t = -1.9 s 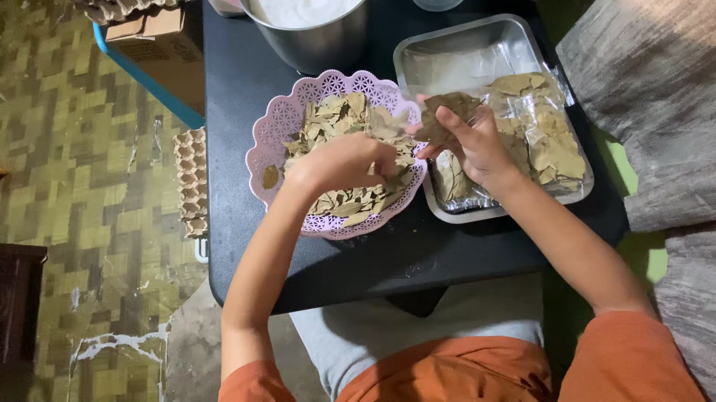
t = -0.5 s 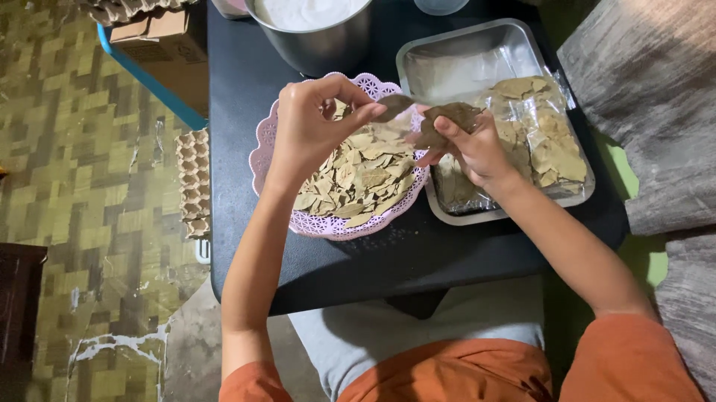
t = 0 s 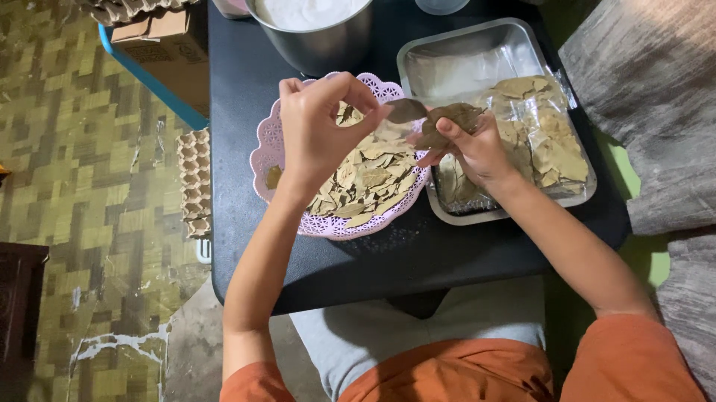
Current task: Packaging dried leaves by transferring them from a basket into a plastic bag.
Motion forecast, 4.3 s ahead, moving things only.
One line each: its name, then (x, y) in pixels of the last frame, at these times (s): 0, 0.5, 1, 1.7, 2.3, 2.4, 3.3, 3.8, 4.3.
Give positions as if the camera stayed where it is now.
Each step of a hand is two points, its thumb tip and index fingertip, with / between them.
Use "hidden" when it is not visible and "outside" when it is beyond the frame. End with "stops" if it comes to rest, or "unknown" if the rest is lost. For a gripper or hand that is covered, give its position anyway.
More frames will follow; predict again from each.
dark oval dried leaf: (405, 111) (420, 110) (431, 115) (427, 117) (432, 100) stops
left hand: (382, 112)/(378, 102) (404, 109)/(377, 119) (415, 118)/(392, 120) (413, 122)/(400, 107) (353, 82)/(354, 87) (355, 132)/(360, 128) (377, 167)/(376, 149) (368, 161)/(369, 152) (364, 161)/(360, 142)
right hand: (437, 122)/(423, 112) (440, 119)/(435, 126) (437, 124)/(426, 125) (437, 131)/(419, 126) (441, 116)/(433, 125) (444, 112)/(436, 116) stops

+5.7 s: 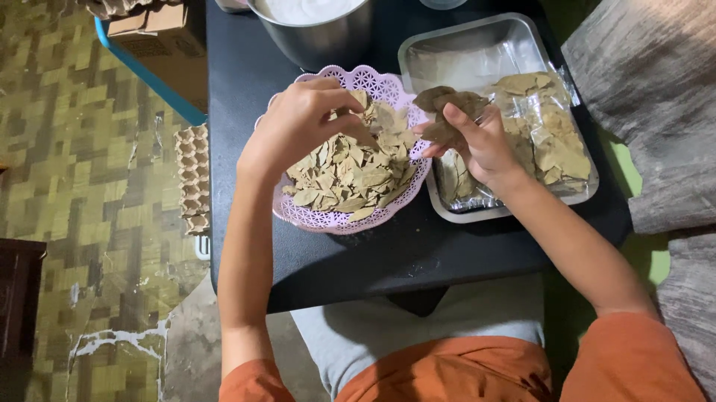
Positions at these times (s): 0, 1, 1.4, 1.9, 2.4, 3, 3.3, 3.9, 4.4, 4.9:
long brown dried leaf: (360, 132) (385, 102) (404, 121) (413, 130) (416, 133) (420, 117) (421, 110) hidden hidden hidden
pale green dried leaf: hidden hidden hidden hidden hidden hidden (360, 134) (358, 134) (365, 84) (395, 95)
left hand: (357, 120)/(358, 113) (363, 87)/(363, 90) (386, 118)/(385, 109) (394, 105)/(384, 145) (395, 126)/(393, 124) (349, 112)/(345, 107) (341, 136)/(341, 130) (343, 131)/(338, 128) (341, 91)/(356, 78) (375, 105)/(385, 102)
right hand: (445, 106)/(436, 112) (445, 109)/(431, 107) (443, 110)/(432, 117) (446, 111)/(435, 117) (445, 109)/(436, 114) (451, 101)/(442, 111) (451, 97)/(441, 104) (458, 94)/(448, 96) (453, 103)/(448, 99) (449, 111)/(447, 107)

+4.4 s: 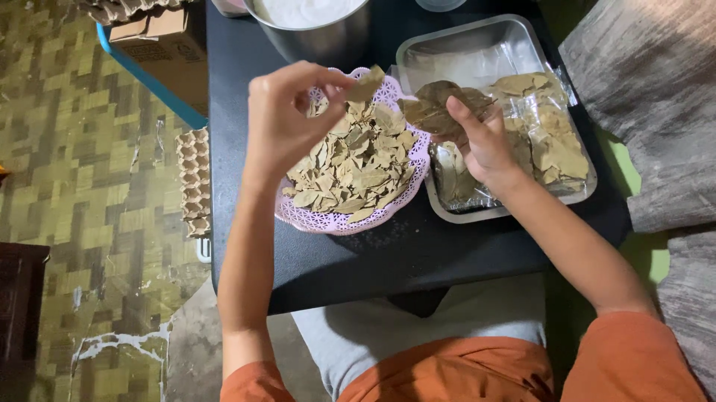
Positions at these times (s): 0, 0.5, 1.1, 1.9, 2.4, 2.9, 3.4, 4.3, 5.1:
pale green dried leaf: (364, 86) (393, 97) (386, 97) (393, 109) (419, 119) hidden hidden hidden hidden
left hand: (340, 93)/(354, 80) (374, 107)/(383, 104) (358, 99)/(374, 92) (373, 118)/(381, 109) (396, 126)/(393, 117) (387, 126)/(394, 101) (378, 169)/(386, 157) (366, 178)/(366, 171) (364, 117)/(367, 109)
right hand: (452, 104)/(447, 101) (447, 112)/(445, 108) (444, 110)/(438, 108) (446, 108)/(439, 110) (442, 109)/(437, 112) (442, 109)/(436, 106) (454, 93)/(449, 97) (452, 94)/(445, 97) (447, 99)/(442, 97)

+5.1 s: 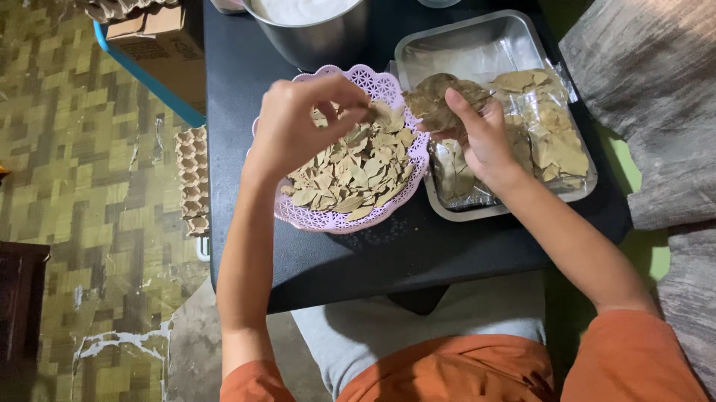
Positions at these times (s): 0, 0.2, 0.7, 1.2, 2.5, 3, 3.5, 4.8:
clear plastic bag of dried leaves: (446, 103) (445, 106) (445, 111) (443, 111) (439, 111) (435, 115) (435, 114) (438, 105)
small dark dried leaf: (367, 114) (370, 87) (401, 114) (399, 114) hidden hidden hidden hidden
left hand: (362, 115)/(365, 106) (359, 76)/(360, 80) (394, 109)/(385, 109) (382, 100)/(388, 109) (378, 186)/(390, 130) (367, 188)/(383, 149) (350, 194)/(361, 174) (357, 181)/(367, 174)
right hand: (446, 97)/(441, 94) (448, 102)/(444, 93) (444, 105)/(439, 102) (447, 105)/(459, 91) (443, 107)/(440, 101) (433, 107)/(431, 102) (437, 106)/(434, 105) (449, 93)/(444, 96)

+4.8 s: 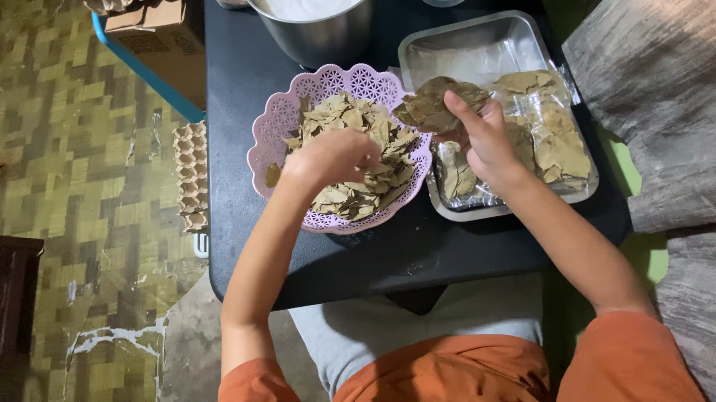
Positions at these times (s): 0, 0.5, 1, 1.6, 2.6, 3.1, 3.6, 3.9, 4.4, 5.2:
clear plastic bag of dried leaves: (443, 105) (443, 107) (443, 107) (441, 116) (440, 116) (438, 120) (438, 120) (442, 119) (442, 119) (452, 97)
olive oval dried leaf: (377, 168) (378, 168) (363, 134) (395, 100) (402, 111) (418, 109) (424, 111) hidden hidden hidden
left hand: (360, 180)/(370, 173) (365, 170)/(373, 162) (362, 158)/(373, 122) (394, 107)/(383, 89) (389, 124)/(373, 117) (402, 107)/(384, 112) (402, 109)/(406, 105) (403, 130)/(410, 118) (398, 102)/(375, 114) (361, 190)/(366, 182)
right hand: (455, 93)/(449, 97) (457, 99)/(454, 101) (455, 93)/(449, 97) (447, 108)/(441, 102) (446, 110)/(444, 106) (442, 114)/(444, 112) (445, 115)/(446, 109) (448, 118)/(446, 114) (449, 116)/(447, 114) (460, 88)/(450, 100)

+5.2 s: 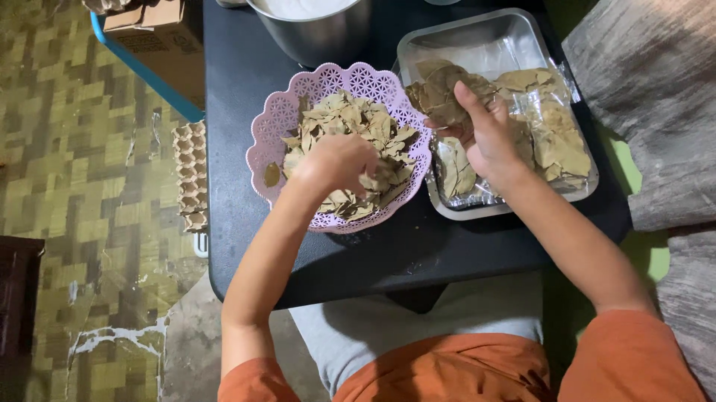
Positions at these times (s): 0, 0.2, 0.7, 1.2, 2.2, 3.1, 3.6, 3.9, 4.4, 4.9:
clear plastic bag of dried leaves: (451, 94) (451, 94) (450, 94) (454, 94) (443, 111) (444, 97) stops
rounded brown dried leaf: hidden hidden (366, 149) (366, 80) (409, 111) hidden hidden hidden hidden hidden
pointed brown dried leaf: hidden hidden hidden hidden hidden hidden hidden hidden (382, 130) (373, 78)
left hand: (360, 188)/(365, 180) (362, 184)/(372, 175) (373, 159)/(375, 156) (351, 71)/(350, 69) (394, 100)/(388, 82) (368, 167)/(387, 152) (358, 146)/(363, 143) (362, 147)/(357, 137) (376, 135)/(374, 131) (352, 77)/(356, 60)
right hand: (458, 85)/(448, 97) (459, 87)/(449, 96) (457, 88)/(448, 98) (456, 93)/(447, 88) (450, 98)/(445, 101) (456, 88)/(443, 97) (456, 86)/(443, 99) (457, 87)/(444, 102) (456, 84)/(444, 99) (458, 90)/(463, 88)

